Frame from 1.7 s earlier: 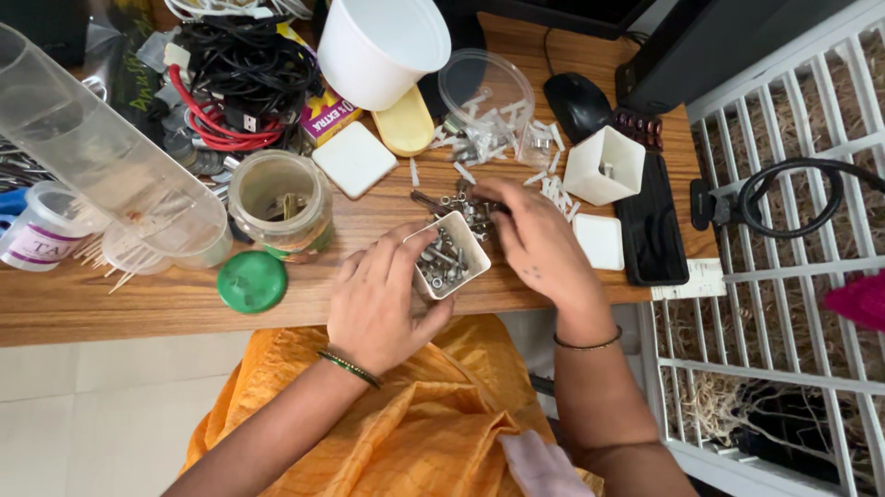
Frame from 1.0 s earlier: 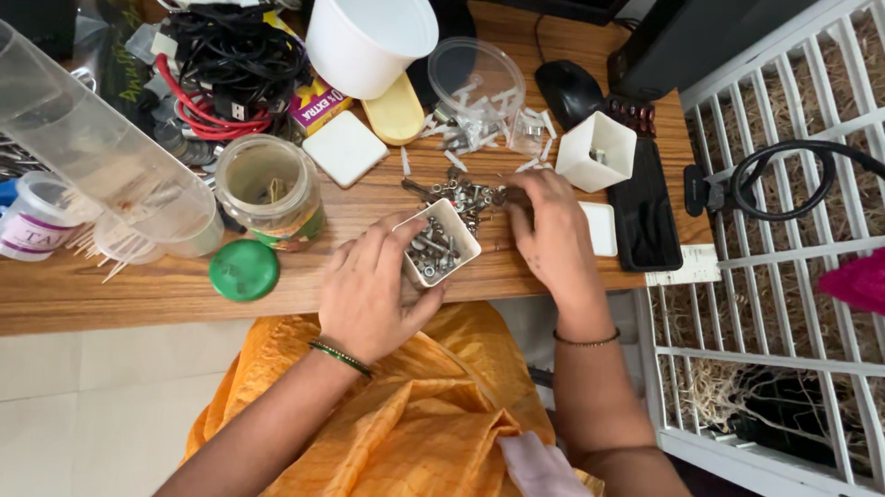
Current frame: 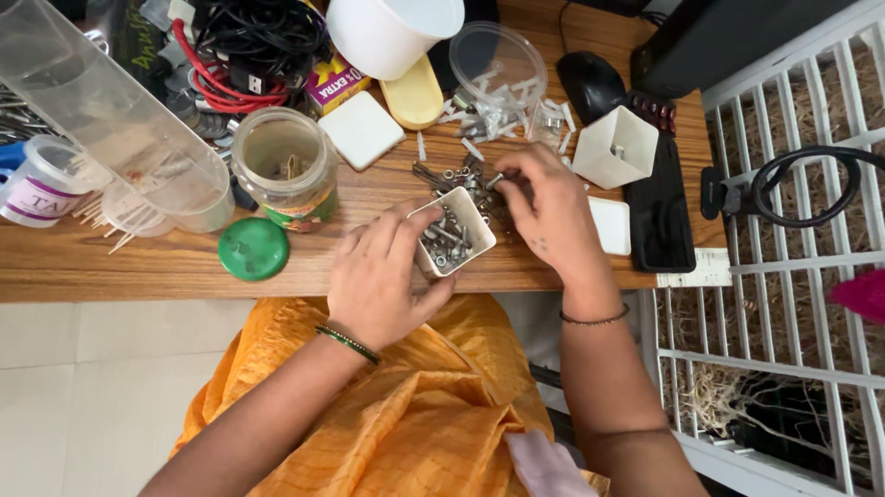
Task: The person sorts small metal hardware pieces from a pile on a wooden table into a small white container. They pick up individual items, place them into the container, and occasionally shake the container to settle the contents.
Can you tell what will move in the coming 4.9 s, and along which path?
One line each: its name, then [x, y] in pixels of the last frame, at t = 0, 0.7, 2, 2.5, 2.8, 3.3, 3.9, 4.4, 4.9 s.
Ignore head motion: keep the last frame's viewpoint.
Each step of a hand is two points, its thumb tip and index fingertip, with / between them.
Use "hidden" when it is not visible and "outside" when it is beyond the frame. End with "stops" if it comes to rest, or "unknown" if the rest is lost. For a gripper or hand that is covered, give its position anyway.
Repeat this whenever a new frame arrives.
right hand: [499, 184]/[498, 166] [486, 188]/[474, 169] [488, 168]/[484, 161] [492, 174]/[484, 162] [485, 169]/[479, 158] [504, 166]/[495, 157] [519, 166]/[510, 154] [504, 175]/[504, 162] [489, 175]/[487, 164]

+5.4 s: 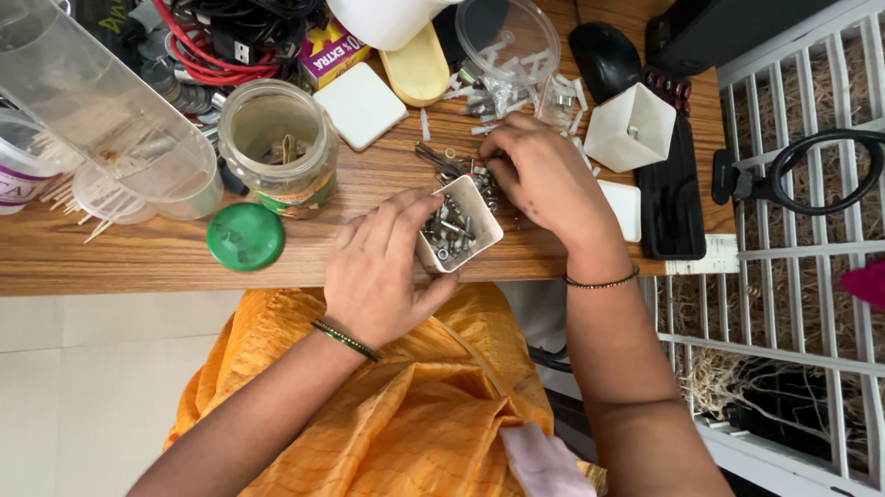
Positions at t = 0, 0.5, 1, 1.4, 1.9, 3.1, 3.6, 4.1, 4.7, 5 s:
small white square container of hardware: [459, 225] [457, 223] [458, 223] [440, 196] [441, 197] [442, 195] [444, 197] stops
left hand: [448, 271]/[433, 198] [447, 273]/[430, 197] [447, 270]/[430, 195] [439, 246]/[407, 171] [439, 245]/[408, 170] [442, 246]/[410, 170] [446, 243]/[416, 171] [448, 245]/[418, 172] [446, 249]/[416, 174] [446, 252]/[418, 175]
right hand: [495, 165]/[490, 152] [493, 206]/[494, 190] [496, 186]/[492, 176] [505, 192]/[499, 168] [502, 187]/[500, 165] [487, 180]/[495, 165] [488, 175]/[490, 157] [489, 174]/[490, 155] [497, 196]/[495, 179] [520, 149]/[517, 135]

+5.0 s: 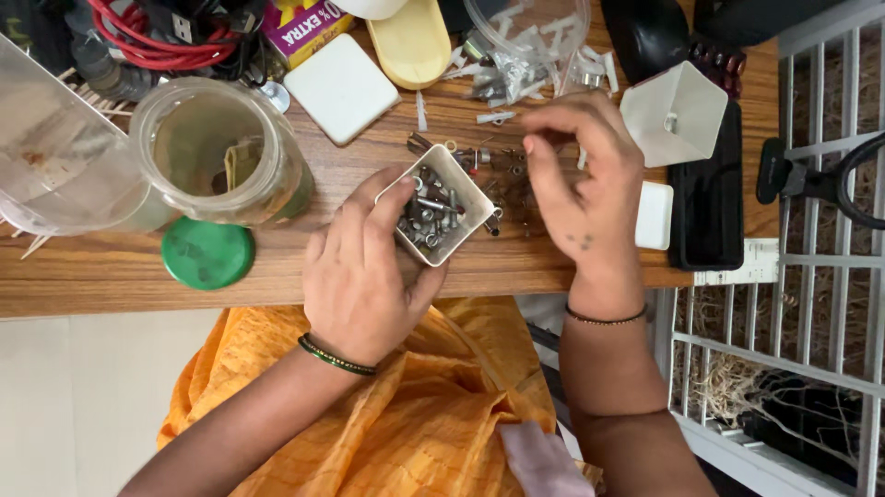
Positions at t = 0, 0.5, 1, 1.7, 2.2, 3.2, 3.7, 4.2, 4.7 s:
small white square container of hardware: [440, 206] [441, 207] [436, 217] [398, 225] [408, 224] [421, 220] stops
left hand: [435, 260]/[400, 178] [435, 259]/[405, 177] [434, 272]/[395, 187] [412, 273]/[348, 192] [415, 273]/[353, 191] [430, 274]/[366, 185] [426, 273]/[359, 187] [430, 271]/[361, 184] [433, 268]/[364, 185]
right hand: [526, 146]/[524, 129] [485, 166]/[486, 147] [487, 170]/[486, 147] [473, 172]/[478, 158] [453, 176]/[459, 154] [487, 176]/[487, 145] [488, 213]/[475, 187] [472, 150]/[467, 139] [483, 192]/[472, 168]

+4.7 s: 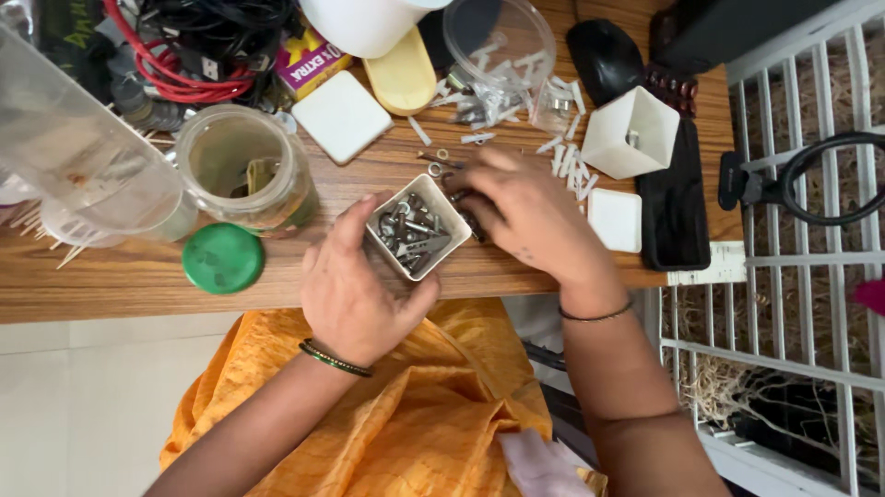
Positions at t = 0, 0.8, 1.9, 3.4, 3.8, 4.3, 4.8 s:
small white square container of hardware: [419, 228] [413, 229] [388, 205] [364, 186] [364, 186] hidden hidden
left hand: [429, 273]/[366, 199] [424, 273]/[362, 205] [404, 251]/[357, 186] [450, 228]/[442, 220] [453, 228]/[454, 210] [440, 198]/[432, 176] [420, 221]/[436, 180]
right hand: [472, 203]/[461, 183] [466, 232]/[459, 203] [504, 228]/[504, 200] [495, 217]/[495, 208] stops

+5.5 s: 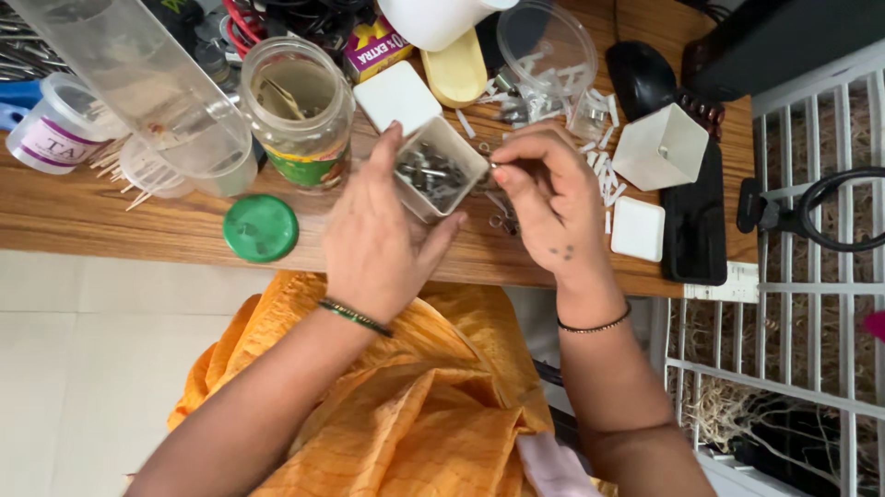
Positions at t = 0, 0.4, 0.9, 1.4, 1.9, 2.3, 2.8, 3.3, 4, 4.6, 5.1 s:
small white square container of hardware: [438, 170] [449, 173] [445, 178] [447, 183] [451, 187] [454, 186] [454, 190] [458, 191] stops
dark metal washer: [489, 168] [472, 152] [489, 187] stops
left hand: [458, 223]/[387, 125] [463, 222]/[406, 131] [452, 223]/[397, 137] [453, 225]/[395, 138] [455, 232]/[405, 142] [459, 230]/[409, 142] [457, 234]/[413, 145] stops
right hand: [498, 170]/[500, 160] [480, 163]/[479, 151] [533, 217]/[536, 199] [519, 218]/[526, 208] [522, 188]/[523, 167] [512, 204]/[511, 187] [526, 179]/[529, 168] [533, 203]/[527, 175] [522, 187]/[518, 173] [522, 172]/[518, 154] [515, 185]/[522, 169]

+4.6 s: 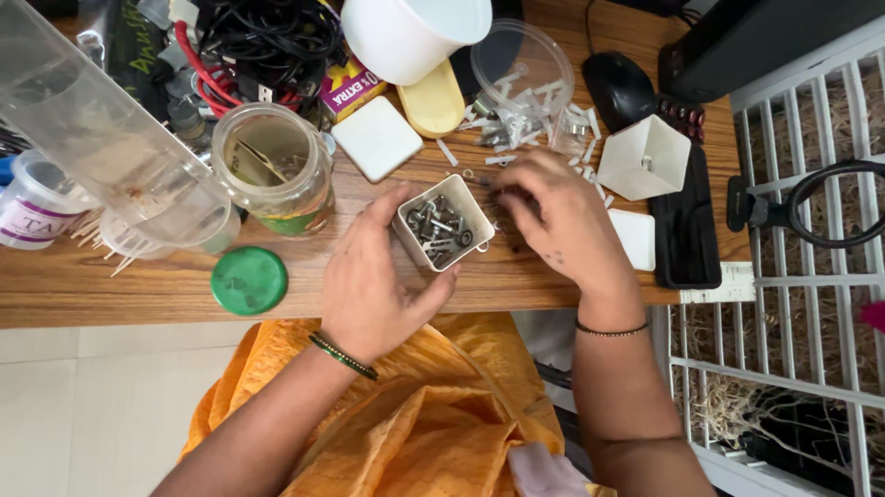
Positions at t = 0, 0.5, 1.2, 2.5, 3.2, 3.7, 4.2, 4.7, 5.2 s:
right hand: [502, 200]/[496, 183] [497, 212]/[503, 196] [516, 256]/[522, 239] [504, 233]/[518, 223] [495, 235]/[504, 222] [502, 210]/[499, 190] [513, 249]/[517, 236] [516, 231]/[514, 220] [509, 224]/[507, 215]

